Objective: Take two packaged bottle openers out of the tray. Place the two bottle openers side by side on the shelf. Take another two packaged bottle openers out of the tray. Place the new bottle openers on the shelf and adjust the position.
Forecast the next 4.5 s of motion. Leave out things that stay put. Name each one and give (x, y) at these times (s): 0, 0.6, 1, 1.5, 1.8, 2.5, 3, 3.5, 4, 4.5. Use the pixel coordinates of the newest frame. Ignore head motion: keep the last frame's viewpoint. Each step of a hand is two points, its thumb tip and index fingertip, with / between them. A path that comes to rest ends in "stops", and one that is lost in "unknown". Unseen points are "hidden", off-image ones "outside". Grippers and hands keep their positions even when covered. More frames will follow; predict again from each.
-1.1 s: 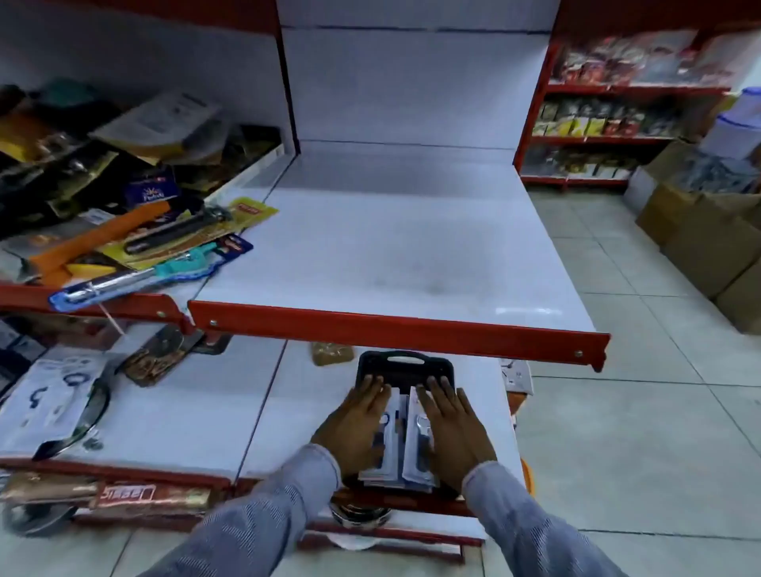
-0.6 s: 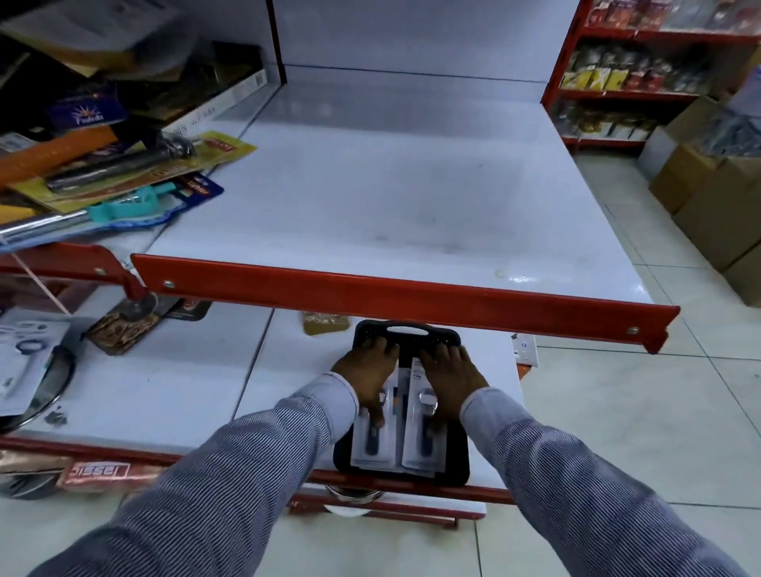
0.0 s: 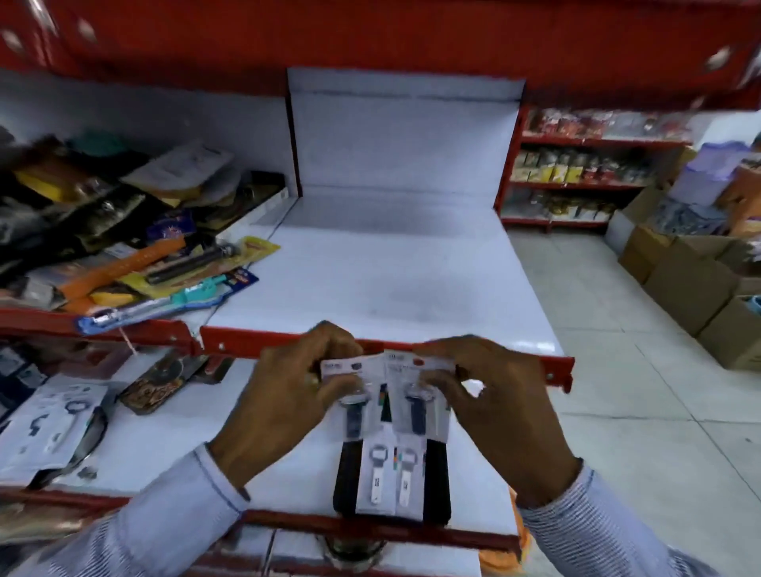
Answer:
packaged dark blue bottle opener: (354, 402) (347, 283) (340, 303) (324, 297) stops
packaged dark blue bottle opener: (417, 399) (420, 283) (399, 305) (382, 307) stops
packaged white bottle opener: (378, 471) (378, 471) (378, 471) (378, 471) (378, 471) (375, 460) (377, 465) (367, 454) (382, 356) (438, 282)
packaged white bottle opener: (408, 475) (408, 475) (408, 475) (408, 475) (408, 475) (404, 466) (406, 469) (405, 450) (458, 361) (523, 274)
left hand: (362, 378)/(358, 357) (351, 236)/(355, 227) (342, 267)/(342, 261) (331, 260)/(338, 256) (355, 288)/(345, 244) (377, 462)/(386, 429) (372, 482)/(382, 417) (371, 459)/(374, 439) (380, 322)/(355, 287) (427, 250)/(411, 223)
right hand: (429, 372)/(418, 348) (427, 236)/(422, 229) (407, 268)/(410, 264) (385, 265)/(401, 243) (386, 283)/(413, 226) (422, 458)/(415, 429) (413, 480)/(419, 412) (427, 447)/(417, 437) (475, 311)/(460, 278) (525, 226)/(528, 218)

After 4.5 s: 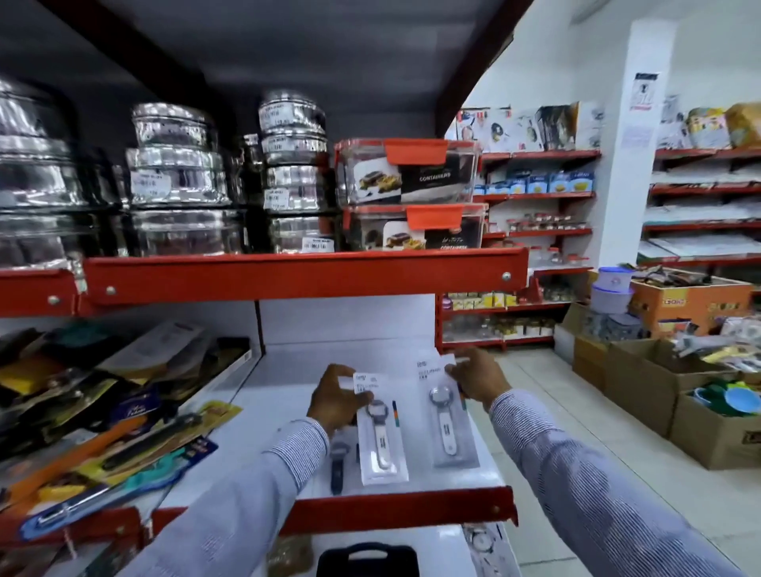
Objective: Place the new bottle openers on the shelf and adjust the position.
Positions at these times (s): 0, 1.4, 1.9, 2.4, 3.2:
packaged white bottle opener: (380, 431) (394, 460) stops
packaged white bottle opener: (446, 415) (442, 453) stops
left hand: (371, 401)/(355, 379) (400, 487)/(400, 436) (407, 487)/(404, 436) (336, 485)/(343, 435) (309, 464)/(325, 422)
right hand: (447, 371)/(449, 363) (438, 479)/(424, 431) (437, 479)/(425, 432) (437, 485)/(411, 439) (439, 484)/(411, 441)

